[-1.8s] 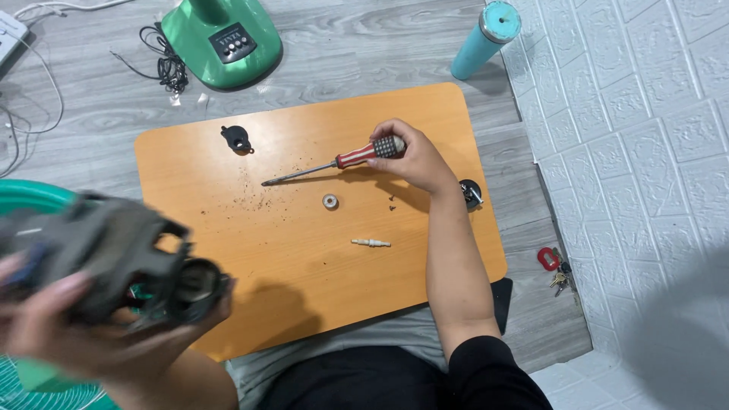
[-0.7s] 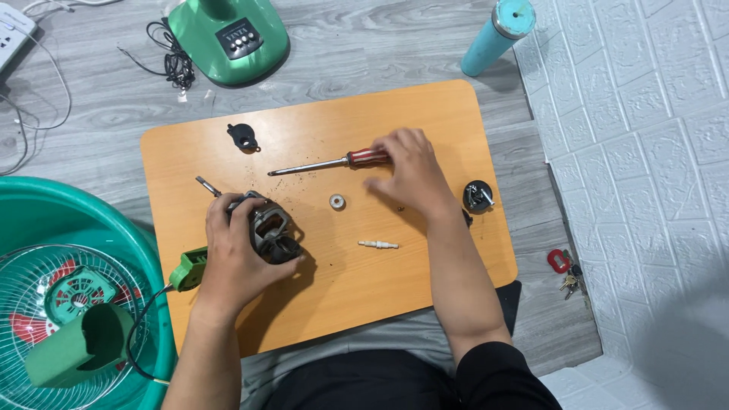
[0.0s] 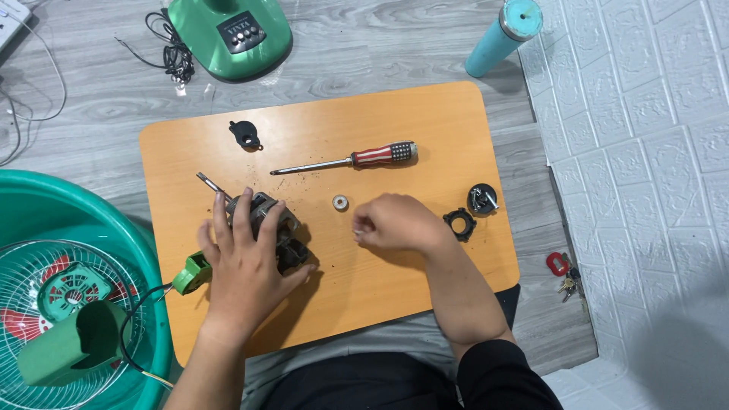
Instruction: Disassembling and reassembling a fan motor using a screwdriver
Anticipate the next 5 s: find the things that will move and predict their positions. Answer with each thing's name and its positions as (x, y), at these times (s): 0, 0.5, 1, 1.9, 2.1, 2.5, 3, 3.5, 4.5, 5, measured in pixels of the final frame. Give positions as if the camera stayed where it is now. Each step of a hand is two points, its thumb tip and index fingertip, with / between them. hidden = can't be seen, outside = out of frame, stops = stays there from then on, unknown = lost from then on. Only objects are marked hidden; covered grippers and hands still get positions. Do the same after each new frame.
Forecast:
white plastic shaft: (359, 232) (374, 203) (378, 193) (347, 239) (368, 246) (374, 241) (356, 265) (358, 272) (342, 235) (352, 250)
small round plastic gear: (339, 203) hidden hidden (302, 239) (310, 233) (308, 252) (298, 283) (302, 278) (331, 227) (341, 246)
left hand: (304, 274)/(281, 204) (337, 218)/(335, 201) (331, 226)/(334, 218) (311, 282)/(291, 231) (312, 256)/(307, 225) (305, 252)/(320, 238) (294, 279)/(287, 271) (296, 269)/(293, 267) (320, 248)/(322, 209) (339, 260)/(339, 225)
right hand: (362, 243)/(367, 235) (374, 197)/(373, 184) (382, 177)/(375, 168) (352, 263)/(370, 229) (371, 264)/(391, 239) (374, 250)/(395, 237) (353, 273)/(373, 262) (352, 278)/(376, 269) (340, 249)/(345, 237) (354, 272)/(363, 249)

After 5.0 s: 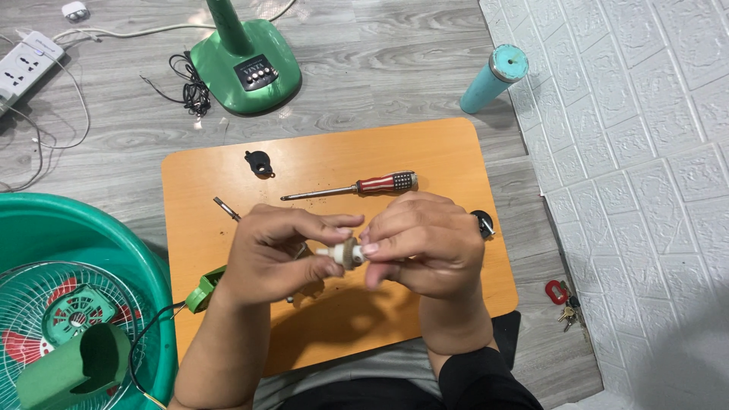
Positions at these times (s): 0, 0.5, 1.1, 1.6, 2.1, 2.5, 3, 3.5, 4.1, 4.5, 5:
gray fan motor with green bracket: (290, 251) (290, 251) (290, 251) (290, 251) (236, 253) stops
white plastic shaft: (358, 253) (361, 247) (357, 244) (330, 244) (317, 258) (313, 265) (312, 271) (310, 272) (317, 268) (316, 270) (321, 264)
small round plastic gear: (346, 254) (348, 248) (343, 249) (323, 251) (310, 266) (307, 270) (306, 275) (305, 276) (310, 273) stops
left hand: (344, 269)/(344, 236) (343, 263)/(348, 217) (314, 292)/(287, 255) (296, 303)/(276, 291) (294, 293)/(288, 286) (291, 294)/(289, 285) (289, 296)/(289, 286) (289, 295)/(288, 285) (290, 295)/(287, 285) (292, 295)/(287, 284) (293, 300)/(272, 291)
right hand: (358, 278)/(366, 257) (370, 280)/(371, 251) (360, 268)/(381, 237) (336, 240)/(334, 228) (318, 257)/(321, 248) (317, 265)/(318, 256) (317, 272)/(317, 264) (312, 271)/(315, 263) (319, 273)/(315, 256) (318, 264)/(323, 261) (321, 256)/(325, 255)

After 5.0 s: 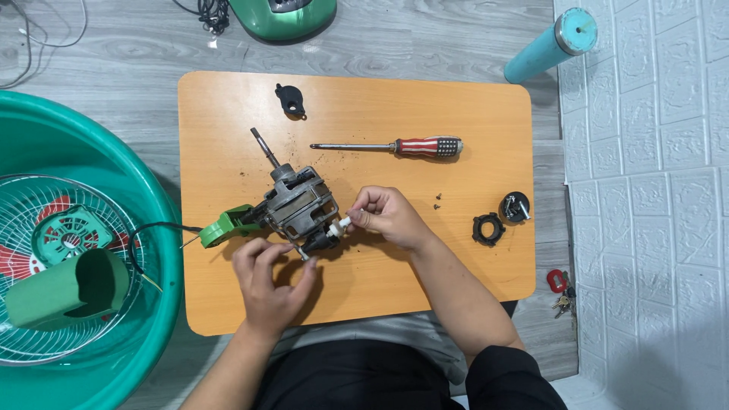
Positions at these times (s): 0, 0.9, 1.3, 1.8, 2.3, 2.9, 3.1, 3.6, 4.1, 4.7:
gray fan motor with green bracket: (300, 205) (305, 211) (295, 207) (314, 171) (350, 169) (371, 156) (371, 148) (420, 140) (400, 144) (376, 147)
white plastic shaft: (344, 223) (349, 252) (386, 284) (419, 278) (415, 264) (395, 247) (389, 242) (407, 243) (396, 247) (360, 258)
small round plastic gear: (335, 230) (339, 257) (371, 286) (403, 275) (399, 258) (388, 240) (383, 236) (393, 230) (387, 238) (353, 244)
left hand: (311, 257)/(291, 244) (322, 239)/(301, 214) (306, 236)/(260, 222) (333, 206)/(289, 170) (339, 216)/(298, 155) (331, 210)/(297, 130) (383, 179)/(343, 202) (409, 254)/(354, 139) (411, 198)/(350, 163) (384, 268)/(289, 156)
right hand: (346, 214)/(350, 214) (357, 260)/(362, 245) (392, 308)/(408, 285) (415, 308)/(443, 293) (402, 288)/(431, 281) (375, 281)/(404, 266) (368, 276)/(398, 257) (372, 264)/(412, 226) (396, 251)/(404, 257) (369, 279)/(390, 277)

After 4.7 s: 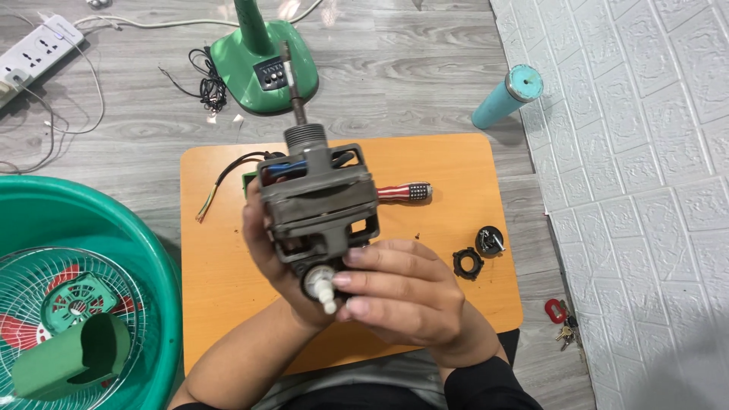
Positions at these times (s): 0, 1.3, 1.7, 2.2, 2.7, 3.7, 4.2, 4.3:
gray fan motor with green bracket: (319, 203) (328, 256) (384, 244) (389, 191) (396, 209) (424, 195) (414, 188) (414, 188)
white plastic shaft: (326, 293) (291, 360) (354, 334) (365, 256) (373, 261) (414, 237) (401, 223) (401, 223)
small round plastic gear: (319, 281) (300, 336) (354, 314) (362, 248) (370, 251) (407, 230) (395, 217) (395, 216)
left hand: (345, 300)/(258, 215) (402, 275)/(296, 244) (426, 287)/(331, 253) (403, 309)/(344, 174) (289, 181)/(254, 150) (234, 201)/(254, 174) (246, 191)/(262, 175) (248, 194)/(270, 174)
right hand: (336, 312)/(351, 306) (384, 330)/(356, 157) (439, 273)/(379, 144) (390, 226)/(403, 126) (396, 251)/(409, 161) (444, 208)/(441, 157) (431, 208)/(428, 156) (429, 208)/(427, 156)

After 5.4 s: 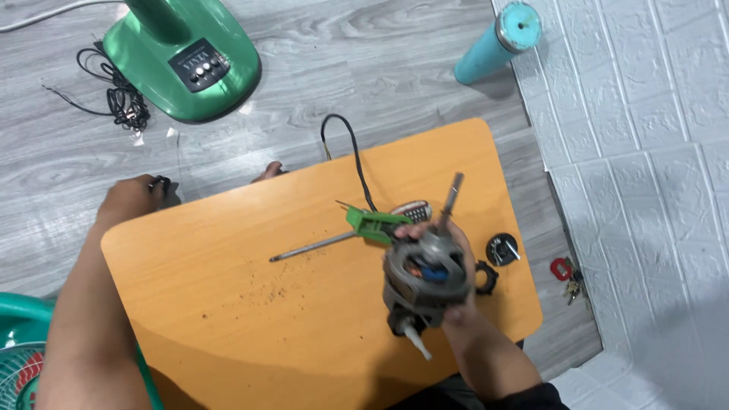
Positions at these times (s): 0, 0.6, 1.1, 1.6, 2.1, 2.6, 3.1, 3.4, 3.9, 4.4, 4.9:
gray fan motor with green bracket: (426, 276) (411, 278) (408, 288) stops
white plastic shaft: (416, 341) (391, 337) (391, 344) (391, 340) (390, 343) (389, 342) (387, 338) (393, 353) (386, 346) stops
small round plastic gear: (407, 328) (387, 328) (386, 338) (388, 333) (388, 336) (387, 338) (386, 333) (388, 333) hidden hidden hidden
black plastic gearbox cover: (161, 186) outside outside outside outside outside outside outside outside outside outside
left hand: (158, 192)/(156, 193) (201, 265)/(190, 252) (311, 296)/(303, 286) (348, 325)/(336, 304) (355, 352)/(336, 311) outside/(397, 384) (406, 396)/(400, 364) (410, 384)/(406, 351) (398, 368)/(397, 338) (386, 350)/(387, 330) (398, 351)/(383, 326)
right hand: (447, 309)/(435, 219) (420, 311)/(421, 220) (414, 322)/(419, 226) (414, 320)/(415, 222) (413, 321)/(415, 224) (412, 324)/(414, 227) (412, 317)/(416, 225) (410, 319)/(416, 225) stops

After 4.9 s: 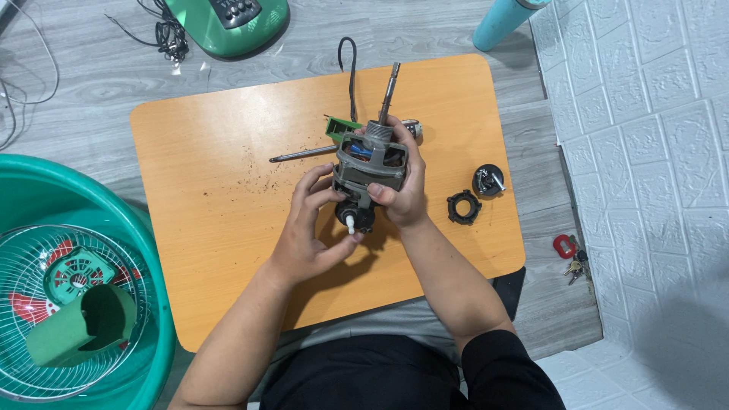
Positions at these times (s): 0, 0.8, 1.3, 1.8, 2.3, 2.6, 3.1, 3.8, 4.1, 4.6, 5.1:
gray fan motor with green bracket: (371, 164) (373, 163) (368, 163) (375, 167) (378, 166) (367, 169) (349, 169) stops
screwdriver with flag-pattern handle: (333, 149) (333, 149) (333, 149) (333, 149) (316, 153) (241, 160) (232, 180) stops
white plastic shaft: (350, 223) (352, 218) (346, 220) (347, 222) (351, 222) (340, 223) (319, 215) stops
black plastic gearbox cover: (357, 216) (359, 214) (354, 214) (355, 214) (357, 214) (348, 214) (328, 209) stops
left hand: (360, 232)/(345, 196) (371, 226)/(349, 194) (369, 225)/(341, 195) (314, 173)/(301, 144) (269, 172)/(266, 170) (193, 178)/(189, 175) (318, 251)/(309, 166) (339, 241)/(313, 155) (341, 241)/(315, 156) (325, 246)/(303, 155) (298, 219)/(257, 145)
right hand: (367, 191)/(386, 116) (367, 189)/(386, 116) (362, 194)/(383, 118) (369, 193)/(391, 117) (374, 191)/(395, 115) (366, 199)/(380, 119) (331, 202)/(368, 130) (343, 205)/(368, 126) (390, 172)/(388, 111) (421, 159)/(426, 157) (404, 202)/(410, 199)

